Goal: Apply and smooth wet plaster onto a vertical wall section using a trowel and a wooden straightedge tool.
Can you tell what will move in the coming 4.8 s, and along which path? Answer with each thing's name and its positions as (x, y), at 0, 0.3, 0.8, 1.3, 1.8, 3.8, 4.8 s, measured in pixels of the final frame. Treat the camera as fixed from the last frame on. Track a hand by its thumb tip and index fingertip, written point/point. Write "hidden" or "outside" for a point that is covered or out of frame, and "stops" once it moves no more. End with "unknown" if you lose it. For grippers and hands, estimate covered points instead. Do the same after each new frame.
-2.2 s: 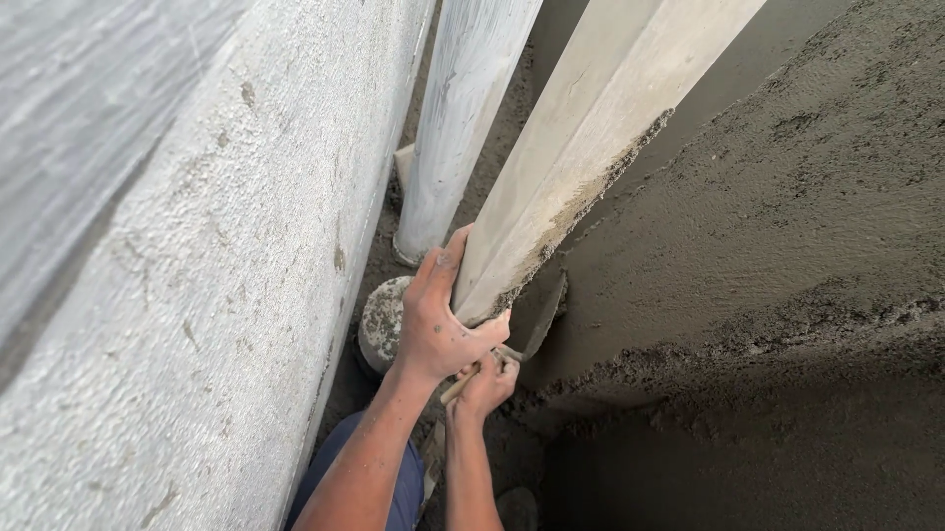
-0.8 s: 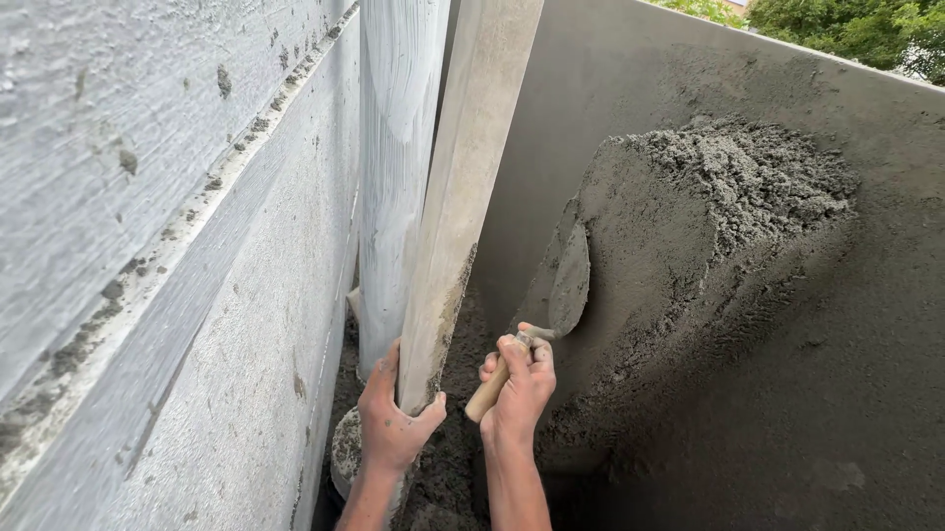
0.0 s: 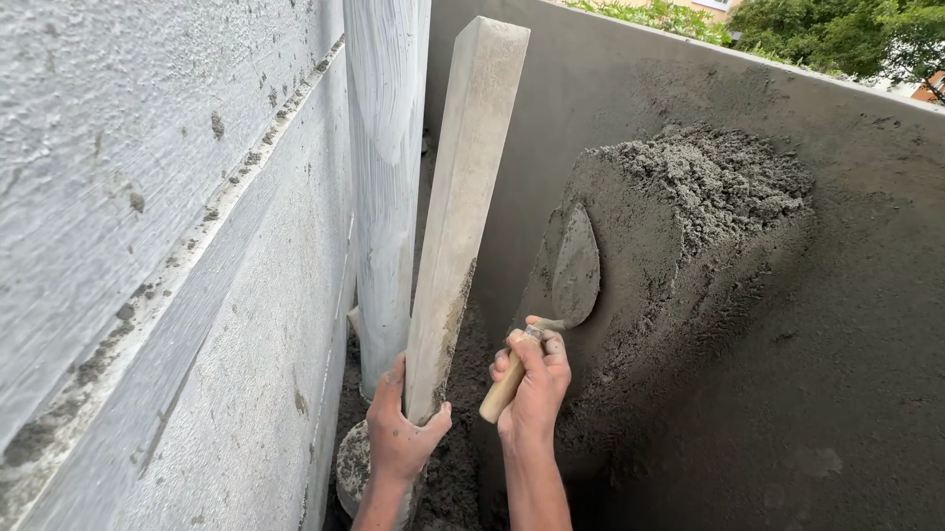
long pale straightedge: (453, 243) (459, 249) (452, 253) (454, 257) (448, 261) (579, 228) (547, 228)
pointed trowel with wooden handle: (564, 295) (566, 338) (603, 230) (595, 361) outside hidden hidden
left hand: (446, 407)/(405, 352) (446, 409)/(405, 354) (446, 404)/(407, 354) (448, 405)/(404, 356) (441, 418)/(397, 383) (569, 284)/(533, 268) (516, 317)/(495, 299)
right hand: (514, 335)/(529, 320) (497, 370)/(516, 356) (539, 269)/(552, 251) (519, 393)/(537, 375) outside unknown

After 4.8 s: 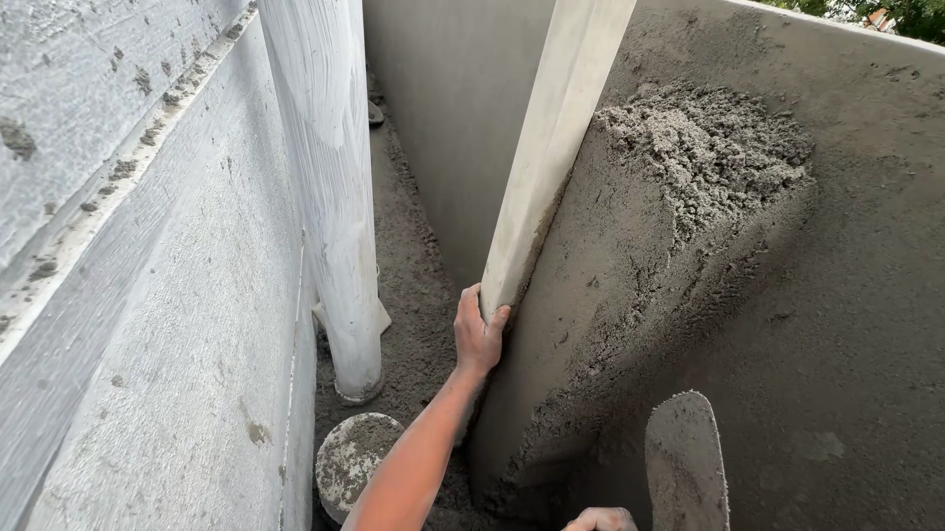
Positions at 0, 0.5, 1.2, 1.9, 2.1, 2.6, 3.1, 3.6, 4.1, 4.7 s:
long pale straightedge: (532, 207) (528, 197) (536, 228) (514, 279) (517, 284) (532, 299) (543, 308) (556, 316) (557, 278) (583, 289)
left hand: (505, 307)/(482, 287) (506, 312)/(482, 294) (537, 260)/(508, 244) (511, 331)/(485, 309) (512, 335)/(490, 312) (520, 357)/(499, 332) (521, 385)/(499, 354) (521, 414)/(502, 378) (519, 432)/(500, 401) (534, 439)/(509, 399)

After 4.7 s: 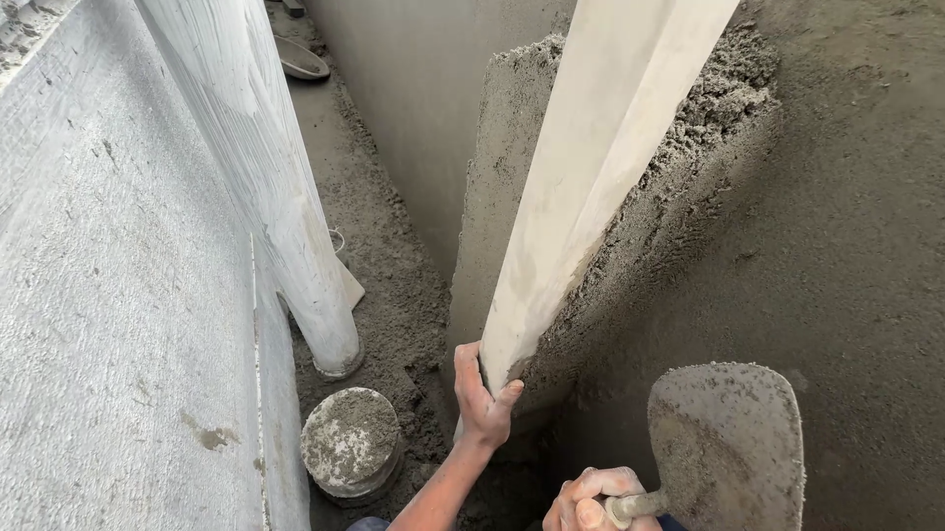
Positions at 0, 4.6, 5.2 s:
long pale straightedge: (558, 221) (489, 207) (494, 197)
pointed trowel with wooden handle: (712, 460) (703, 524) (765, 501)
left hand: (517, 386)/(491, 346) (494, 262)/(469, 235) (489, 276)/(469, 250)
right hand: (589, 502)/(584, 489) outside outside/(628, 530)

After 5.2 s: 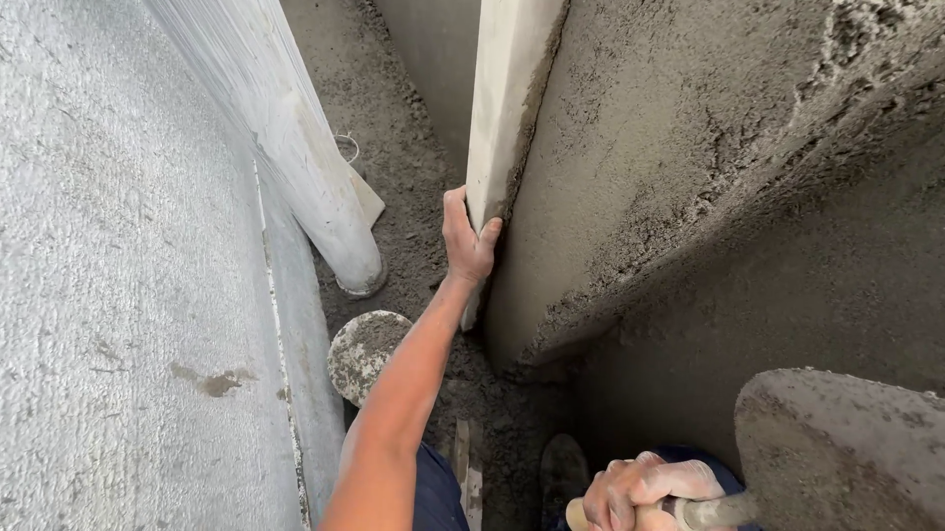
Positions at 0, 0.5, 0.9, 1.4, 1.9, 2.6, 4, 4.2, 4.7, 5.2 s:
long pale straightedge: (502, 125) (503, 135) (504, 154) (537, 166) (538, 134) (349, 199) (462, 195) (495, 206) (533, 217) (550, 196)
pointed trowel with wooden handle: (805, 469) (796, 446) (788, 459) (769, 472) (758, 464) (771, 437) (810, 495) (798, 497) (762, 473) (764, 451)
left hand: (498, 219)/(474, 190) (501, 212)/(471, 180) (496, 245)/(472, 224) (511, 306)/(489, 273) (530, 313)/(505, 275) (420, 352)/(365, 296) (463, 291)/(451, 232) (493, 289)/(469, 226) (517, 306)/(484, 252) (527, 310)/(492, 258)
right hand: (694, 495)/(647, 492) (676, 492)/(664, 493) (667, 501)/(642, 484) (618, 495)/(604, 474) (620, 468)/(603, 461) (623, 453)/(614, 445) (658, 489)/(645, 470) (661, 491)/(647, 467) (645, 481)/(630, 459) (624, 464)/(609, 451)

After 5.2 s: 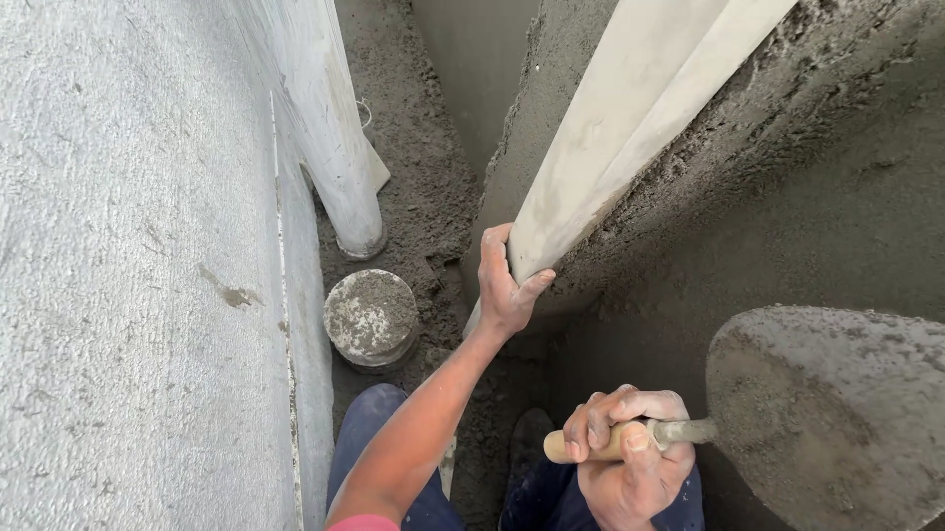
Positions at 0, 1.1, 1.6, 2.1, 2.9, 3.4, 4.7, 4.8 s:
long pale straightedge: (588, 165) (663, 109) (658, 98) (656, 107) (593, 204) (581, 210) (659, 136) (653, 133)
pointed trowel with wooden handle: (775, 420) (764, 409) (756, 406) (771, 421) (800, 466) (790, 454) (823, 458) (820, 456)
left hand: (552, 274)/(518, 224) (559, 278)/(526, 228) (553, 282)/(525, 236) (553, 287)/(524, 235) (549, 303)/(520, 241) (550, 306)/(521, 241) (548, 305)/(522, 252) (546, 305)/(519, 251)
right hand: (637, 423)/(621, 412) (632, 409)/(614, 401) (625, 409)/(609, 404) (626, 424)/(613, 414) (692, 474)/(665, 459) (696, 471)/(669, 463) (662, 457)/(643, 445) (660, 455)/(642, 443)

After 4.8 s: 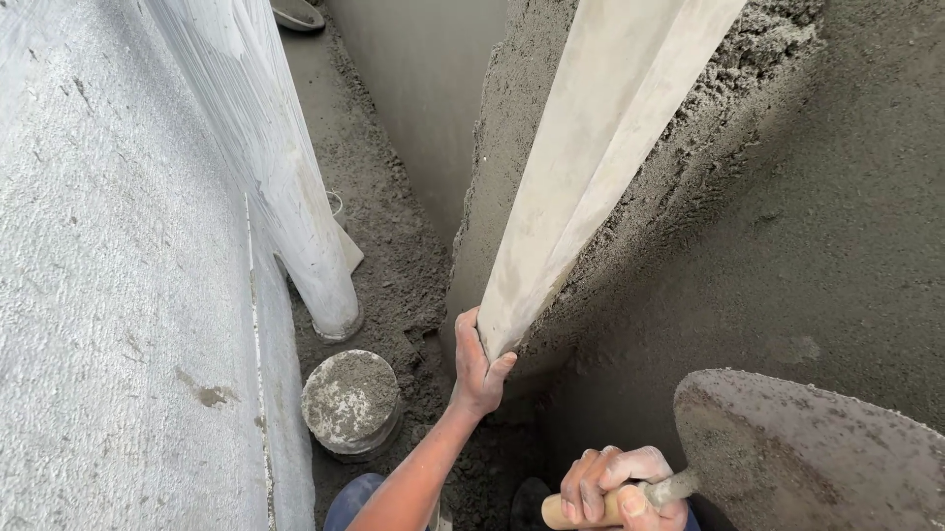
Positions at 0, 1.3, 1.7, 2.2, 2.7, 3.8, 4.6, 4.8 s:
long pale straightedge: (564, 199) (485, 292) stops
pointed trowel with wooden handle: (768, 465) (516, 440) (533, 423) (598, 446) (612, 448) (601, 461) (571, 446) (546, 437)
rectangular wooden float: hidden hidden hidden (471, 492) (478, 449) (447, 433) (299, 246) (318, 284)
left hand: (512, 354)/(484, 307) (459, 410)/(442, 404) (452, 440)/(442, 445) (454, 471)/(447, 463) (457, 436)/(455, 434) (427, 435)/(430, 434) (320, 269)/(289, 269) (331, 304)/(306, 301)
right hand: (631, 486)/(613, 477) (469, 454)/(467, 471) (479, 436)/(477, 456) (507, 443)/(504, 459) (516, 449)/(512, 460) (505, 461)/(502, 474) (488, 456)/(483, 467) (480, 449)/(476, 458)

